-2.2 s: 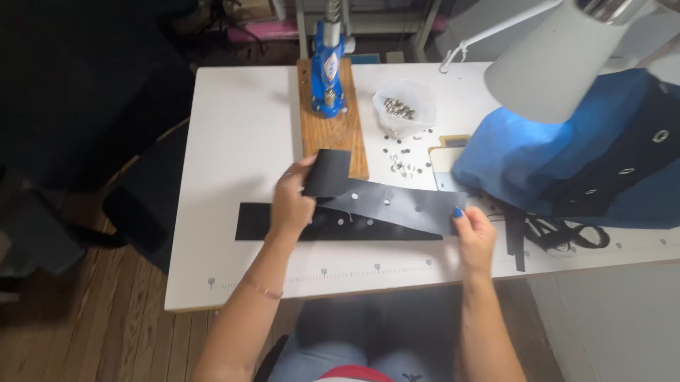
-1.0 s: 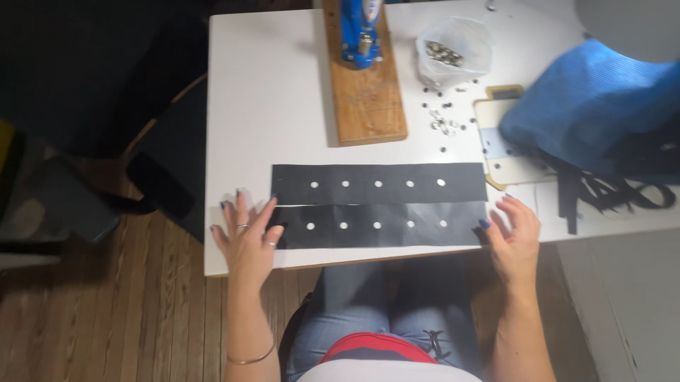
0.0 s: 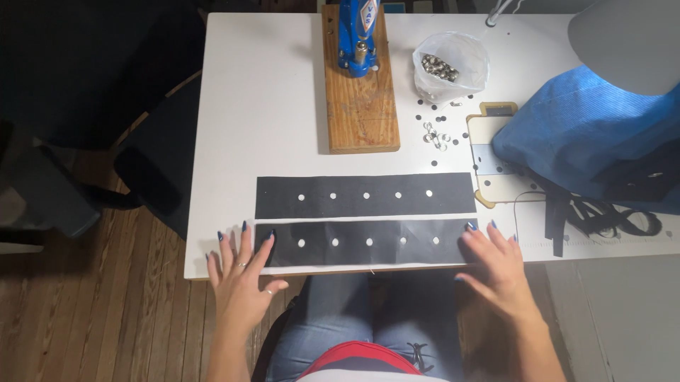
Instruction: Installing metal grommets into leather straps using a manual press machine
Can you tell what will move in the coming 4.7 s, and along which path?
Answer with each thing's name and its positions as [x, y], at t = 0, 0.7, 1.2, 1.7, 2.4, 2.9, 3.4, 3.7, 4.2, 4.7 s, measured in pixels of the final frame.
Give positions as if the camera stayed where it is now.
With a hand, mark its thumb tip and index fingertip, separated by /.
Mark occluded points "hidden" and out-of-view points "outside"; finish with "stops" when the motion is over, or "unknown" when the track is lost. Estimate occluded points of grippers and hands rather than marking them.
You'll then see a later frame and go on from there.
left hand: [284, 283]/[271, 239] [271, 246]/[249, 220] [341, 256]/[344, 237] [358, 244]/[350, 216] [251, 230]/[247, 207] [255, 242]/[241, 211] [258, 240]/[259, 217] stops
right hand: [460, 276]/[466, 237] [478, 226]/[498, 210] [424, 221]/[409, 212] [385, 198]/[384, 202] [466, 259]/[466, 239] [505, 252]/[535, 227] [505, 235]/[469, 176] [486, 202]/[454, 151] [437, 203]/[413, 153] [389, 201]/[370, 151]

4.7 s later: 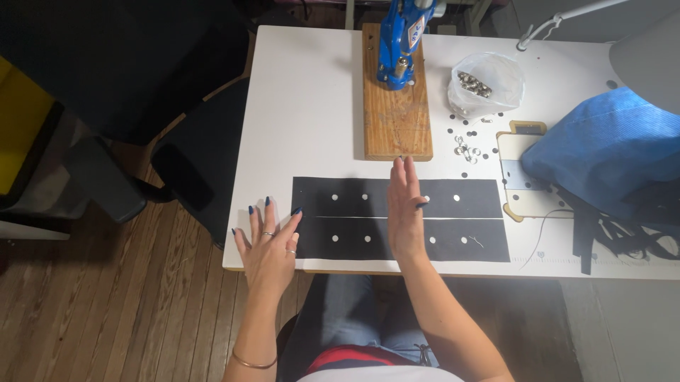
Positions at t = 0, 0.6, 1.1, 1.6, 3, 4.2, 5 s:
left hand: [293, 237]/[300, 215] [294, 235]/[300, 214] [294, 236]/[296, 213] [277, 222]/[271, 202] [410, 98]/[398, 91] [413, 88]/[399, 81] [412, 90]/[400, 81]
right hand: [431, 203]/[409, 158] [351, 200]/[356, 160] [504, 198]/[516, 202] [567, 266]/[576, 268] [478, 94]/[469, 94] [483, 109]/[477, 115] [515, 76]/[507, 66]

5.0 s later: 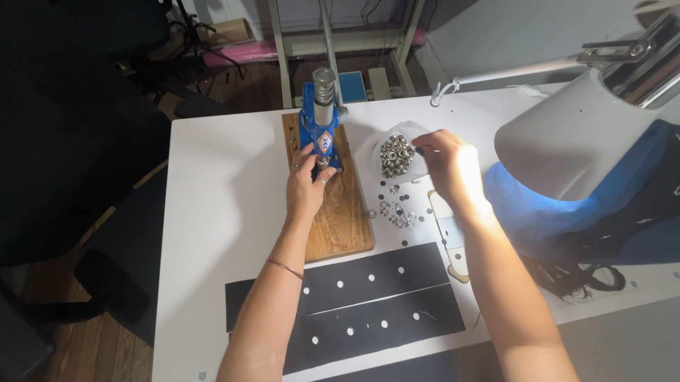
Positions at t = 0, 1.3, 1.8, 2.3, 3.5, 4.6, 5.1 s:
left hand: [335, 168]/[322, 160] [335, 170]/[320, 161] [332, 168]/[320, 163] [333, 169]/[318, 162] [333, 168]/[319, 161] [435, 327]/[432, 328] unknown
right hand: [425, 150]/[415, 143] [424, 168]/[414, 167] [375, 165]/[375, 152] [381, 152]/[375, 155] [420, 195]/[406, 184] [436, 256]/[436, 258] [449, 251]/[448, 247]

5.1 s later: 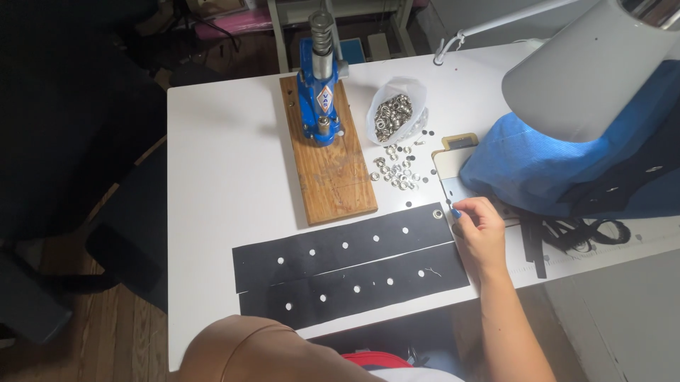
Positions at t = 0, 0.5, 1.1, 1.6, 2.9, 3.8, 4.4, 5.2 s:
black leather strap with holes: [356, 289] [356, 289] [356, 289] [356, 289] [255, 281] [222, 243] [217, 217] [214, 216]
black leather strap with holes: [344, 245] [344, 245] [344, 245] [344, 245] [284, 247] [258, 210] [259, 206] [259, 205]
right hand: [453, 211]/[453, 206] [438, 217]/[439, 210] [439, 224]/[440, 220] [437, 226]/[440, 223] [376, 330]/[350, 284] [280, 346]/[264, 298] [294, 310]/[287, 283] [413, 246]/[418, 222]

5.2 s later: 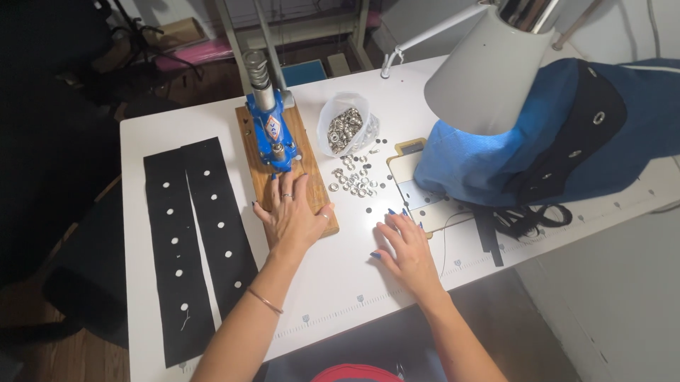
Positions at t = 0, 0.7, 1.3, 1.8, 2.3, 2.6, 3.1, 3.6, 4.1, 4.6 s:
blue hand press on wooden base: [280, 158] [290, 181] [296, 201] stops
single silver grommet: [396, 227] [396, 227] [371, 239] [343, 251] [306, 239] hidden hidden hidden hidden hidden
left hand: [332, 207]/[309, 178] [341, 241]/[308, 203] [335, 258]/[310, 227] [312, 275]/[331, 248] [308, 248]/[307, 234] [279, 211]/[278, 199] [293, 201]/[284, 188] [291, 198]/[290, 194] stops
right hand: [375, 249]/[378, 226] [413, 239]/[404, 221] [401, 311]/[392, 301] [350, 258]/[347, 255] [307, 248]/[305, 240] [341, 238]/[334, 227] [358, 251]/[346, 240] [359, 248]/[344, 235] [374, 216]/[373, 204] [330, 188]/[334, 162]

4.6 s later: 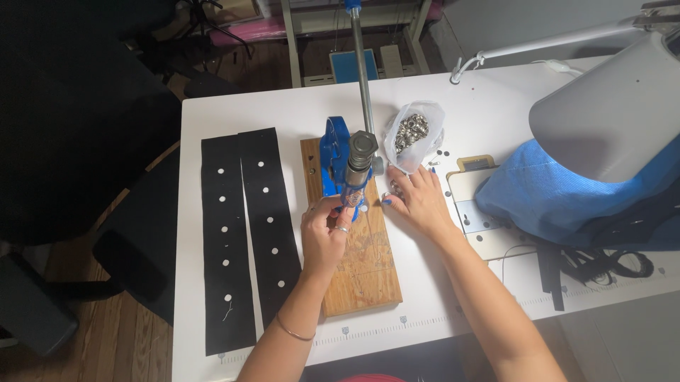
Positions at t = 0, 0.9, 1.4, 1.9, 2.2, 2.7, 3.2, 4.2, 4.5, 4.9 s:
loose pile of metal grommets: [398, 189] [405, 193] [413, 211] stops
right hand: [383, 199]/[390, 171] [388, 226]/[388, 189] [454, 242]/[445, 229] [453, 226]/[438, 206] [454, 230]/[434, 215] [456, 223]/[435, 210] [453, 226]/[434, 213] [458, 241]/[451, 241] [460, 249]/[456, 240] [436, 246]/[434, 241]

